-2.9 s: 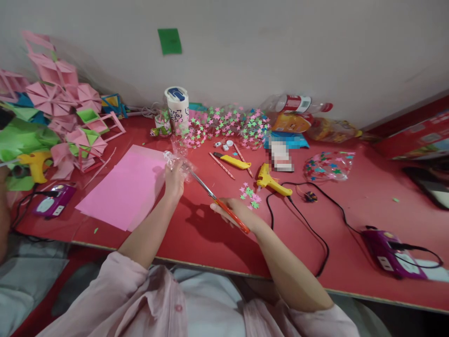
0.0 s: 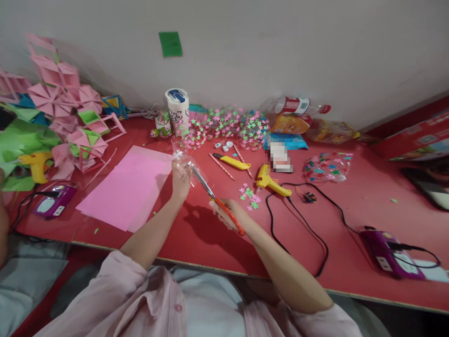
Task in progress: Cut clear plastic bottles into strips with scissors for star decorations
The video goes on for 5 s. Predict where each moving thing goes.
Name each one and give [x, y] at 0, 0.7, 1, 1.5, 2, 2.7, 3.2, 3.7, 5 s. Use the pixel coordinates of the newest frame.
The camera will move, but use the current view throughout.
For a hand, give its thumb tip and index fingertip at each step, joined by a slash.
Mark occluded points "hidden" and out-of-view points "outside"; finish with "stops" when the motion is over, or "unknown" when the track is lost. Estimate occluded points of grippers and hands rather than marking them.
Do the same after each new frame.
left hand: [190, 164]/[182, 159] [195, 167]/[187, 161] [193, 166]/[186, 160] [196, 169]/[189, 162] stops
right hand: [205, 200]/[216, 213] [207, 199]/[217, 212] [206, 200]/[217, 212] [208, 198]/[219, 211] [212, 198]/[221, 213] stops

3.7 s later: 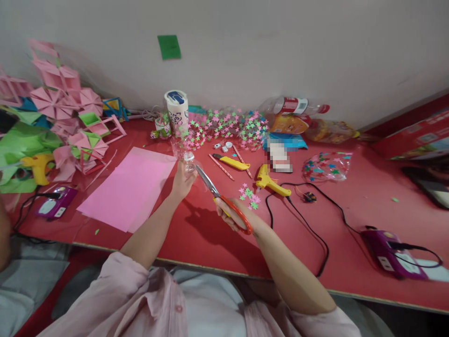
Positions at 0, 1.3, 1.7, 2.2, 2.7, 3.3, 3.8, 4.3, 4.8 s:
clear plastic bottle top: hidden [190, 169] [180, 166] [206, 181] [207, 184] [207, 184] [205, 184] [181, 167] [182, 168]
right hand: [213, 197]/[221, 213] [211, 198]/[223, 214] [206, 204]/[216, 215] [221, 198]/[229, 196] [219, 199]/[226, 198] [221, 200]/[227, 197] [215, 201]/[221, 199] [214, 205]/[223, 212] [205, 208]/[215, 218]

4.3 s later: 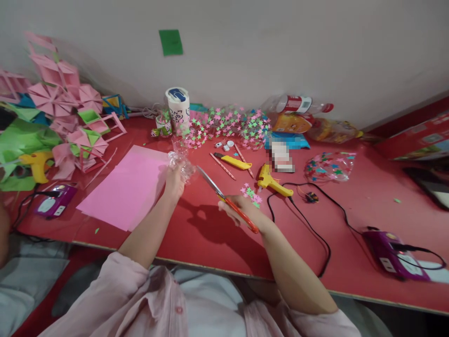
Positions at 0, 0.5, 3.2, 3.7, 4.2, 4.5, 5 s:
orange and yellow handled scissors: [225, 198] [216, 201] [216, 199] [218, 199] stops
clear plastic bottle top: [182, 166] [183, 167] [186, 167] [188, 168] [191, 169] stops
right hand: [216, 205]/[224, 212] [206, 207]/[216, 217] [206, 203]/[220, 215] [207, 200]/[219, 213] stops

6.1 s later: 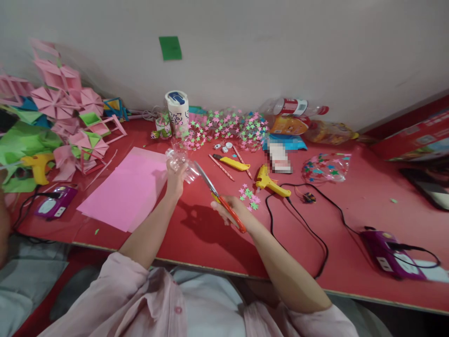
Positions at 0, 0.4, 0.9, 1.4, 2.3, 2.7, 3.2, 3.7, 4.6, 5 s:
orange and yellow handled scissors: [217, 196] [228, 187] [224, 188] [213, 193] [215, 200] stops
clear plastic bottle top: [182, 166] [205, 178] [207, 181] [203, 182] [180, 166] [181, 168] [180, 167] [181, 166] [184, 168] [188, 172]
left hand: [187, 163]/[178, 156] [204, 176]/[205, 168] [210, 175]/[209, 172] [207, 176]/[202, 172] [183, 162]/[178, 160] [184, 163]/[179, 161] [181, 162]/[176, 158] [185, 163]/[175, 156] [188, 164]/[180, 159] [192, 168]/[186, 160]
right hand: [207, 203]/[219, 210] [216, 192]/[231, 195] [221, 193]/[230, 195] [213, 202]/[218, 199] [207, 207]/[217, 216] [205, 207]/[216, 217] [203, 206]/[218, 216] [204, 205]/[216, 216] [204, 203]/[216, 215] [206, 200]/[214, 214]

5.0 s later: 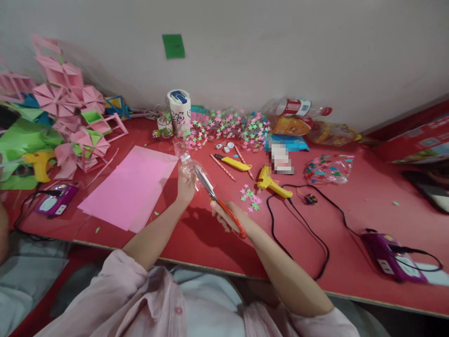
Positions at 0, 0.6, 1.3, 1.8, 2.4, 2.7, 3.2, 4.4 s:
orange and yellow handled scissors: [216, 199] [216, 199] [219, 197] [220, 196] [218, 197] [225, 190] [230, 187] [217, 193]
clear plastic bottle top: [189, 171] [189, 170] [189, 168] [192, 169] [189, 168] [191, 168] [210, 181] [200, 179]
left hand: [194, 167]/[187, 160] [193, 167]/[185, 158] [196, 169]/[187, 160] [199, 171]/[191, 160] [194, 167]/[186, 158] [195, 167]/[188, 159] [208, 177]/[211, 172] [205, 175]/[201, 170]
right hand: [208, 200]/[215, 215] [206, 200]/[218, 214] [208, 201]/[220, 213] [210, 199]/[222, 213] [210, 203]/[217, 216] [212, 198]/[224, 203] [221, 193]/[232, 196] [212, 201]/[220, 201]

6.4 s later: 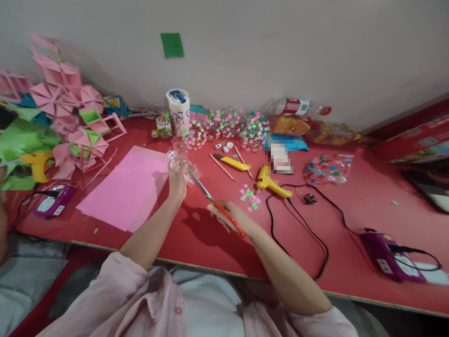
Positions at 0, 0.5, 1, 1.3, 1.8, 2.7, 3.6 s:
left hand: [186, 163]/[178, 156] [184, 161]/[178, 156] [188, 164]/[180, 156] [188, 164]/[181, 156] [191, 164]/[183, 157] [193, 166]/[186, 161] [195, 167]/[187, 160]
right hand: [205, 208]/[214, 217] [204, 205]/[213, 216] [203, 203]/[214, 214] [204, 201]/[213, 214] [205, 201]/[214, 214] [205, 200]/[215, 213] [208, 199]/[218, 214]

